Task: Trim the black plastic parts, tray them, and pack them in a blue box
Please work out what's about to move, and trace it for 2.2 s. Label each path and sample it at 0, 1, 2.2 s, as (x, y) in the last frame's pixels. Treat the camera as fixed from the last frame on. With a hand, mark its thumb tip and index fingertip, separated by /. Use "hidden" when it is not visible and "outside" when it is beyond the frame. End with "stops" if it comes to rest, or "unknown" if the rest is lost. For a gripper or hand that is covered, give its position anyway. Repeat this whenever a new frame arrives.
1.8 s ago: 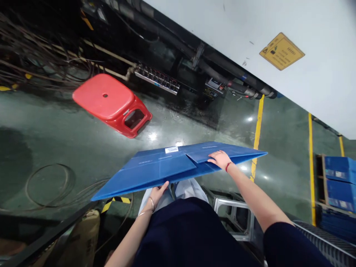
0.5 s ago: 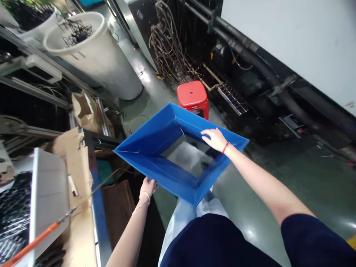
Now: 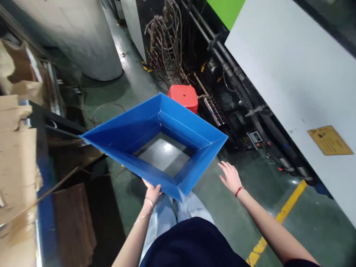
blue corrugated plastic box: (160, 147) (157, 154) (156, 153)
left hand: (162, 183)/(143, 177) (151, 208)/(155, 204) (159, 163)/(145, 151)
right hand: (222, 174)/(218, 164) (200, 160)/(199, 155) (174, 167)/(174, 155)

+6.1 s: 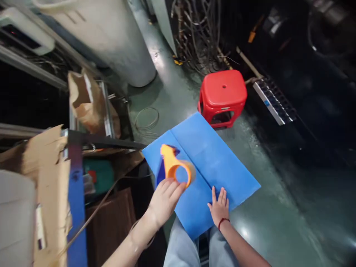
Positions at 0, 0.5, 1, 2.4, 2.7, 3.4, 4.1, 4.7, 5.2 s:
orange and blue tape dispenser: (175, 168) (201, 141) (206, 142) (211, 138) (199, 143) (191, 154) (188, 155) (187, 153) (183, 146)
left hand: (176, 191)/(186, 188) (200, 151)/(204, 148) (176, 140)/(172, 131) (180, 140)/(175, 130) (180, 141)/(174, 130) (181, 139)/(182, 146) (182, 142)/(179, 146) (180, 143)/(179, 145) (165, 121)/(167, 124)
right hand: (214, 201)/(214, 189) (212, 206)/(212, 191) (216, 204)/(233, 196) (197, 142)/(205, 145) (191, 142)/(196, 147) (185, 155)/(191, 159) (182, 154)/(188, 163) (180, 153)/(188, 161) (174, 144)/(181, 151)

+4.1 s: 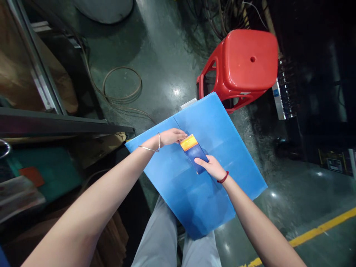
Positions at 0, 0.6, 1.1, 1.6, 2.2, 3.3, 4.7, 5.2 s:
blue corrugated plastic box: (197, 165) (197, 165) (197, 165) (197, 165) (195, 164) hidden (236, 174) (244, 184)
orange and blue tape dispenser: (194, 152) (192, 150) (188, 139) (185, 136) (185, 136) (218, 189) (261, 250) (243, 225)
left hand: (190, 137)/(186, 142) (186, 136)/(184, 140) (162, 99)/(163, 104) (165, 105)/(165, 107) (173, 117)/(164, 106) unknown
right hand: (194, 158)/(198, 166) (191, 156)/(198, 163) (181, 141)/(190, 150) (180, 137)/(185, 145) (179, 136)/(186, 145) (222, 195)/(221, 195) (271, 257)/(268, 262) (251, 231)/(249, 235)

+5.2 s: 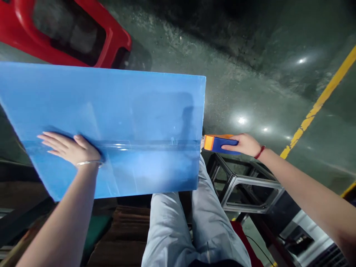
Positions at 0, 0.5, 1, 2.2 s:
blue corrugated plastic box: (114, 135) (151, 122) (221, 111) (208, 118)
orange and blue tape dispenser: (221, 144) (213, 144) (252, 148) hidden
left hand: (81, 131)/(52, 130) (197, 139)/(183, 126) (198, 140)/(178, 125) (198, 139)/(178, 124)
right hand: (222, 147)/(229, 149) (215, 148)/(220, 148) (251, 153)/(254, 151) unknown

